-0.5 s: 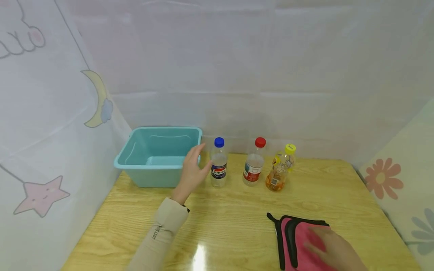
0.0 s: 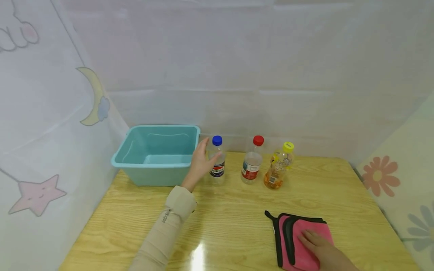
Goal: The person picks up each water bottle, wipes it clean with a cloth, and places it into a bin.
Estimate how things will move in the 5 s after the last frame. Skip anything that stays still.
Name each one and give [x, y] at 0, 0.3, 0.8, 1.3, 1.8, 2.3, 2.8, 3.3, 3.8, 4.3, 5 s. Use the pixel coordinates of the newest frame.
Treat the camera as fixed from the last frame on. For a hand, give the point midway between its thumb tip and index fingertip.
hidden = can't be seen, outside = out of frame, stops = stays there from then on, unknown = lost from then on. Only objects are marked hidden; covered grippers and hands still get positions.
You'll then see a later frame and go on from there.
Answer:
clear bottle with blue cap: [217, 161] [217, 161] [217, 161] [218, 161] [219, 164] [220, 169] [221, 175] [224, 182] [226, 186] [227, 189] [230, 196]
pink cloth with black trim: [303, 242] [303, 241] [303, 240] [303, 234] [301, 240] [301, 240] [301, 240] [302, 236] [302, 233] [297, 230] [291, 219]
left hand: [219, 145] [221, 145] [222, 146] [222, 148] [223, 152] [225, 157] [227, 163] [231, 170] [232, 174] [233, 177] [237, 185]
right hand: [304, 254] [299, 252] [303, 249] [304, 248] [305, 245] [302, 243] [302, 242] [304, 235] [309, 231] [303, 225] [298, 218]

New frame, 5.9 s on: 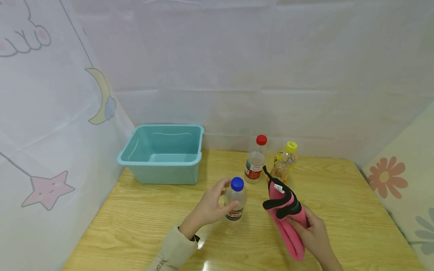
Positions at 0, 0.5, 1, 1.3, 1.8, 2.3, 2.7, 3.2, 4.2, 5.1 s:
pink cloth with black trim: [287, 215] [275, 210] [261, 206] [259, 205] [255, 207] [253, 210] [251, 213] [250, 218] [256, 214] [262, 207]
right hand: [293, 214] [281, 203] [266, 197] [262, 199] [258, 200] [255, 206] [254, 209] [252, 210] [261, 207] [268, 199]

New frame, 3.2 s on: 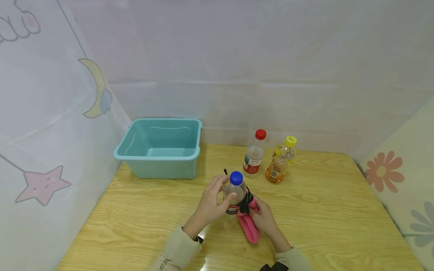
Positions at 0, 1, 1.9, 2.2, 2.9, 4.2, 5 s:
pink cloth with black trim: [249, 213] [255, 209] [261, 202] [260, 199] [253, 200] [251, 211] [252, 219]
right hand: [250, 205] [260, 202] [266, 195] [265, 191] [259, 190] [254, 202] [253, 208]

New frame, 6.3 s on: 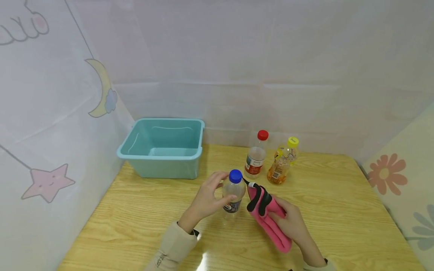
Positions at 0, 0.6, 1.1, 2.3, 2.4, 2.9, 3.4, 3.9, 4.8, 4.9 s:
pink cloth with black trim: [267, 215] [272, 215] [273, 213] [259, 202] [259, 202] [257, 201] [255, 203] [254, 207] [253, 217] [254, 218]
right hand: [273, 205] [276, 205] [278, 204] [263, 192] [262, 191] [262, 191] [261, 194] [258, 198] [257, 206] [258, 208]

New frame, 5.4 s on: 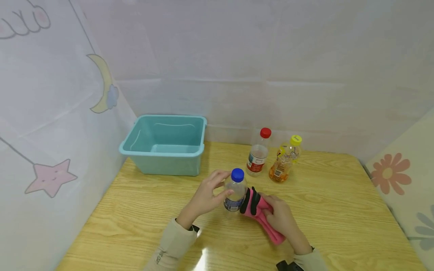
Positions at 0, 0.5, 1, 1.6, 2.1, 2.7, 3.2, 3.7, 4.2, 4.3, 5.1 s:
pink cloth with black trim: [262, 213] [266, 207] [267, 204] [266, 202] [265, 201] [261, 199] [258, 200] [256, 202] [255, 205] [254, 206] [252, 214]
right hand: [266, 203] [272, 198] [274, 196] [272, 193] [271, 192] [266, 188] [262, 189] [261, 191] [258, 194] [258, 194] [255, 198]

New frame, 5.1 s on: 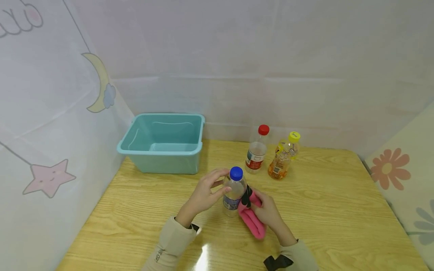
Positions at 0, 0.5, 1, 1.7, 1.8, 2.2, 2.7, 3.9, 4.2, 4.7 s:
pink cloth with black trim: [251, 212] [252, 212] [253, 212] [255, 209] [257, 208] [262, 204] [262, 199] [257, 195] stops
right hand: [253, 196] [253, 198] [255, 199] [262, 198] [264, 197] [268, 194] [267, 189] [261, 184] stops

